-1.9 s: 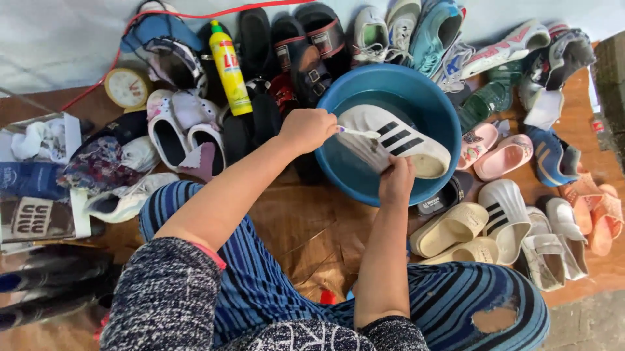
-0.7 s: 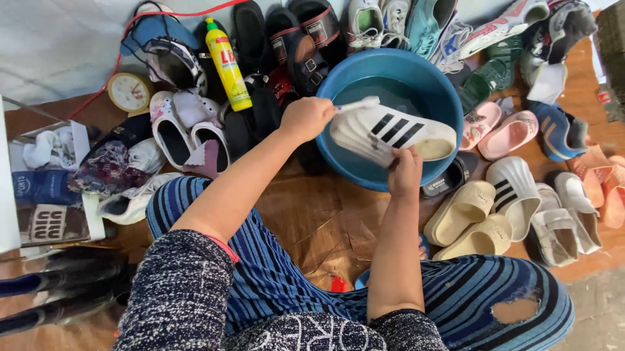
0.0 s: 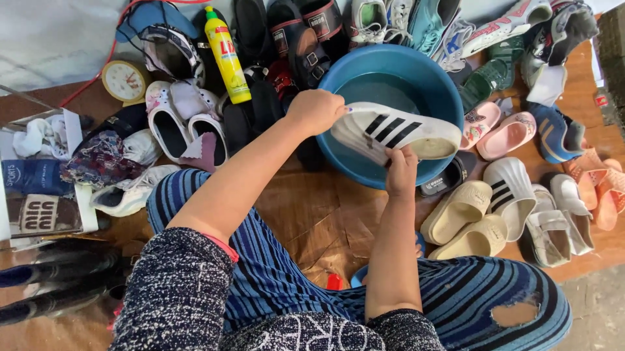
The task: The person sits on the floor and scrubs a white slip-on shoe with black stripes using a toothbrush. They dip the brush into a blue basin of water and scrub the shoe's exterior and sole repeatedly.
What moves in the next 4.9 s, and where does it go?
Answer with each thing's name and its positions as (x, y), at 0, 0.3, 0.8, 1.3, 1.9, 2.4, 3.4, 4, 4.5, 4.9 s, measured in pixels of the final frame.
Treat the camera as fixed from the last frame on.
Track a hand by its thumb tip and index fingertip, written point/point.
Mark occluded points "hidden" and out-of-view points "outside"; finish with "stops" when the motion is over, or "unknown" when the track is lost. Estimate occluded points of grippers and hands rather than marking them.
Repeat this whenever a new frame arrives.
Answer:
white slip-on shoe with black stripes: (395, 132) (395, 130) (396, 129) (395, 131) (394, 128) (394, 124) (382, 130) (401, 124) (402, 122) (395, 121)
white toothbrush: (349, 109) (372, 122) (377, 128) (369, 132) (375, 130) (375, 130) (372, 110) (348, 96) (363, 104) (380, 129)
left hand: (344, 105)/(330, 116) (350, 113)/(336, 123) (353, 123)/(341, 132) (353, 127)/(337, 135) (352, 122)/(336, 132) (353, 123)/(338, 133) (351, 109)/(336, 118) (331, 102)/(321, 112) (347, 110)/(335, 118) (358, 130)/(345, 135)
right hand: (390, 154)/(391, 136) (388, 152)/(387, 135) (389, 151)/(386, 138) (393, 148)/(394, 133) (377, 151)/(376, 136) (377, 149)/(373, 136) (362, 152)/(357, 140) (389, 149)/(393, 130) (396, 142)/(401, 125) (397, 139)/(401, 136)

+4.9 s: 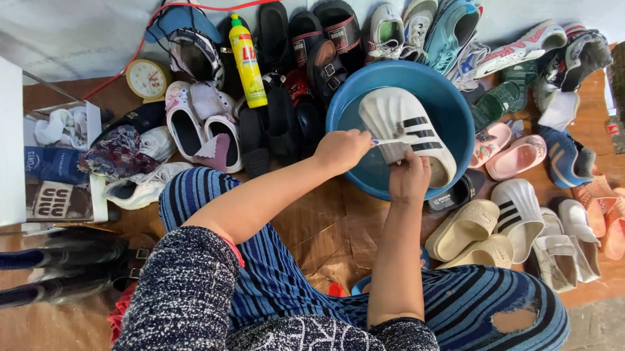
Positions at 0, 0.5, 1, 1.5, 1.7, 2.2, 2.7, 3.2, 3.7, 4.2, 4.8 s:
white toothbrush: (392, 141) (390, 137) (367, 105) (385, 123) (373, 95) (374, 103) (392, 123) (395, 142) (380, 95) (383, 111) (398, 156)
left hand: (371, 141)/(357, 144) (370, 140)/(356, 144) (354, 113)/(341, 122) (367, 126)/(355, 130) (356, 107)/(344, 114) (360, 112)/(349, 121) (371, 129)/(359, 133) (373, 145)/(361, 153) (362, 106)/(348, 116) (365, 118)/(350, 127) (378, 156)/(364, 162)
right hand: (408, 152)/(412, 150) (409, 150)/(414, 154) (408, 149)/(414, 160) (413, 148)/(416, 161) (410, 149)/(414, 162) (420, 149)/(416, 146) (428, 149)/(423, 145) (430, 151)/(422, 147) (429, 150)/(422, 152) (428, 153)/(421, 143) (437, 154)/(427, 138)

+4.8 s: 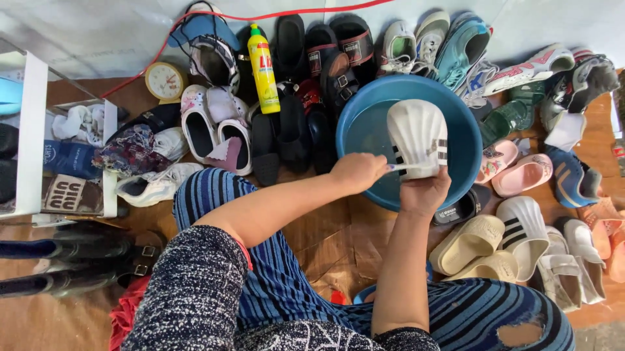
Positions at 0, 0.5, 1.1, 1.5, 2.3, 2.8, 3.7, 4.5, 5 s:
white toothbrush: (407, 167) (392, 105) (397, 126) (406, 162) (406, 163) (404, 156) (399, 125) (400, 139) (397, 131)
left hand: (388, 165)/(373, 171) (372, 117)/(360, 130) (381, 136)/(366, 142) (387, 160)/(374, 169) (387, 156)/(372, 161) (388, 161)/(374, 164) (382, 135)/(370, 145) (383, 145)/(368, 151) (379, 138)/(364, 142)

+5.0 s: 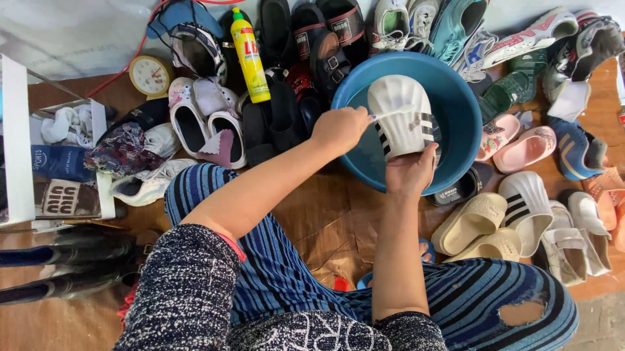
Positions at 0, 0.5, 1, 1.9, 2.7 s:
white toothbrush: (390, 113) (379, 96) (397, 148) (373, 83) (391, 120)
left hand: (371, 121)/(356, 127) (362, 105)/(350, 113) (368, 146)/(360, 157) (356, 92)/(342, 100) (367, 123)/(357, 124)
right hand: (441, 145)/(424, 131) (436, 139)/(411, 131) (438, 141)/(422, 128) (431, 140)/(415, 126) (422, 143)/(412, 133)

